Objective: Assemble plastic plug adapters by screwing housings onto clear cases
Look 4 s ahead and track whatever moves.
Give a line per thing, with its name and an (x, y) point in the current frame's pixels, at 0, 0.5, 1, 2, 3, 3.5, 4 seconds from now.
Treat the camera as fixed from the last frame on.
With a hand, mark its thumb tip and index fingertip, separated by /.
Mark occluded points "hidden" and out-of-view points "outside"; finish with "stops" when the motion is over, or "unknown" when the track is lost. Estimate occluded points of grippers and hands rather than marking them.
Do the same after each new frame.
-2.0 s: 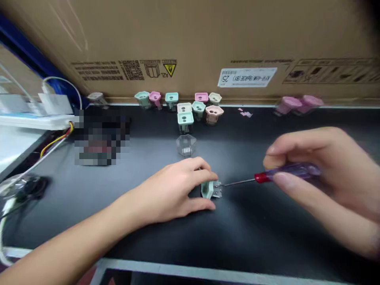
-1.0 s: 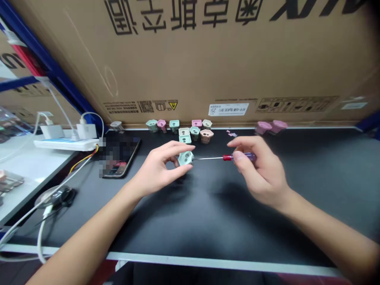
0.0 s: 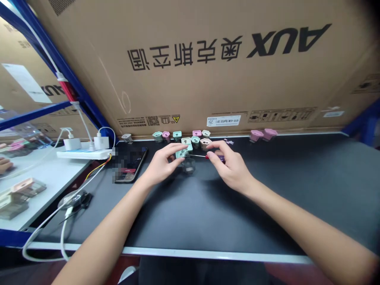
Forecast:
left hand: (185, 158)/(189, 147) (185, 161)/(192, 150) (186, 161)/(192, 150) (189, 163)/(186, 147) (188, 162)/(186, 147) (189, 164)/(188, 149) (190, 165)/(189, 150)
right hand: (208, 156)/(207, 150) (211, 153)/(211, 154) (212, 158)/(213, 155) (217, 153)/(217, 154) (213, 156)/(214, 159) (213, 157)/(214, 158) (216, 156)/(214, 154)

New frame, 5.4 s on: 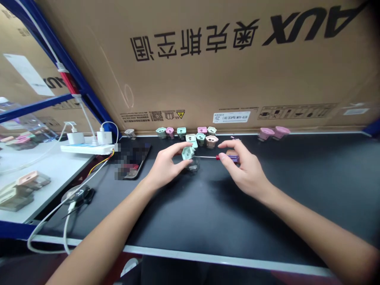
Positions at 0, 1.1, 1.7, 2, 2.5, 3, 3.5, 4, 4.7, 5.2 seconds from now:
mint green plastic housing: (188, 154) (187, 151) (189, 154) (189, 155) (189, 154) (188, 151) (201, 165) (216, 179) stops
purple and red screwdriver: (221, 158) (221, 155) (221, 158) (222, 160) (222, 161) (223, 160) (233, 153) (233, 157) stops
left hand: (192, 162)/(193, 146) (191, 160)/(191, 144) (193, 162)/(193, 146) (193, 163)/(194, 146) (193, 162)/(193, 146) (192, 160)/(190, 143) (202, 173)/(202, 156) (222, 193)/(214, 173) stops
right hand: (221, 157)/(220, 150) (222, 158)/(222, 150) (224, 156)/(221, 152) (222, 157)/(219, 151) (224, 157)/(221, 152) (225, 156)/(222, 152) (237, 154)/(229, 151) (228, 176)/(223, 163) (227, 186)/(222, 175) (228, 188)/(225, 179)

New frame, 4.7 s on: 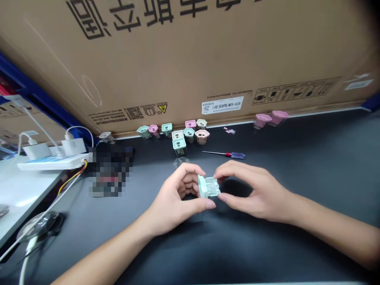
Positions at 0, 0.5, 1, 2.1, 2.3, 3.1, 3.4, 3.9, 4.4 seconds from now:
mint green plastic housing: (207, 187) (208, 188) (205, 186) (204, 189) (204, 189) (204, 190) (203, 192) (169, 176) (156, 152)
small clear rectangular insert: (214, 187) (216, 189) (217, 185) (217, 188) (217, 188) (217, 189) (217, 191) (227, 177) (221, 174)
left hand: (214, 208)/(204, 179) (217, 205)/(206, 180) (213, 199)/(204, 177) (211, 205)/(208, 181) (209, 206)/(208, 182) (209, 205)/(208, 182) (205, 207)/(206, 185) (175, 185)/(180, 169) (164, 166)/(155, 141)
right hand: (222, 196)/(216, 183) (223, 196)/(219, 187) (226, 193)/(222, 184) (222, 195)/(217, 184) (222, 196)/(218, 185) (224, 196)/(219, 185) (225, 197)/(220, 186) (232, 183)/(233, 178) (228, 183)/(227, 174)

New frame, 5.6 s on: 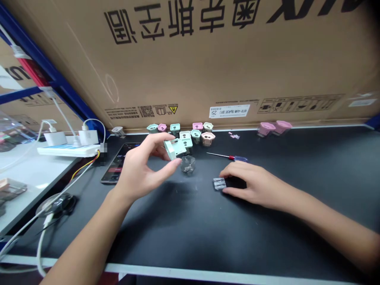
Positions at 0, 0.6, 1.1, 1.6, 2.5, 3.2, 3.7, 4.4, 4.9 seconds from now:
mint green plastic housing: (175, 149) (176, 149) (169, 142) (168, 149) (186, 166) (175, 175) (176, 172) (177, 164) (177, 164)
small clear rectangular insert: (220, 184) (220, 184) (220, 185) (220, 185) (220, 185) (221, 184) (221, 185) (221, 193) (221, 193)
left hand: (177, 162)/(173, 139) (177, 162)/(174, 140) (173, 154)/(168, 133) (172, 153)/(173, 142) (190, 173)/(186, 159) (179, 166)/(177, 162) (180, 178)/(179, 168) (191, 167)/(188, 150) (191, 165)/(192, 150)
right hand: (225, 190)/(221, 181) (225, 191)/(221, 181) (230, 175)/(227, 178) (233, 172)/(231, 184) (223, 192)/(218, 176) (224, 187)/(219, 176) (224, 186)/(220, 175) (228, 175)/(224, 168) (222, 185)/(217, 174)

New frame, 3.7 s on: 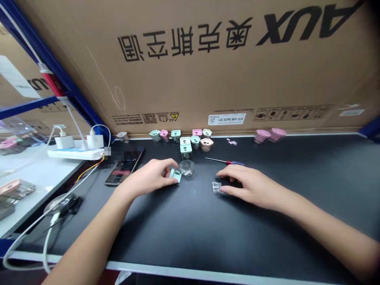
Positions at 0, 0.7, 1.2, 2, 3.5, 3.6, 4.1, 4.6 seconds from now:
purple and red screwdriver: (229, 162) (229, 162) (229, 162) (229, 163) (240, 154) (243, 152) (237, 157) (230, 162)
clear hexagonal case: (186, 168) (188, 166) (186, 162) (188, 169) (185, 145) (178, 142) (161, 146) (164, 152)
left hand: (179, 181)/(178, 172) (190, 170)/(187, 154) (189, 168)/(191, 154) (196, 178)/(193, 158) (189, 153)/(182, 135) (185, 150)/(178, 130) (168, 149)/(164, 134) (164, 145)/(159, 132)
right hand: (220, 189)/(217, 179) (224, 178)/(221, 172) (218, 187)/(215, 178) (235, 170)/(233, 161) (242, 154)/(243, 154) (244, 150)/(246, 150) (242, 153)/(243, 151) (234, 158)/(236, 156)

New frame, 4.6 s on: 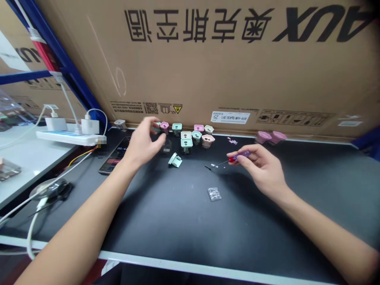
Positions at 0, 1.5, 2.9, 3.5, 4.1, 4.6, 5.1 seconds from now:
purple and red screwdriver: (233, 159) (242, 153) (256, 148) (246, 152) (235, 167) (235, 166) (257, 180)
clear hexagonal case: (166, 146) (166, 146) hidden hidden (165, 146) (165, 143) (211, 179)
small clear rectangular insert: (214, 194) (197, 164) hidden hidden hidden hidden hidden
left hand: (165, 136)/(160, 122) (195, 170)/(195, 162) (180, 147)/(179, 144) (183, 158)/(185, 151) (168, 142)/(166, 129) (166, 147)/(166, 136) (211, 188)/(221, 162)
right hand: (237, 156)/(239, 155) (248, 150)/(249, 148) (256, 146)/(256, 143) (249, 149)/(251, 147) (229, 169)/(226, 167) (229, 167)/(226, 168) (233, 175)/(228, 176)

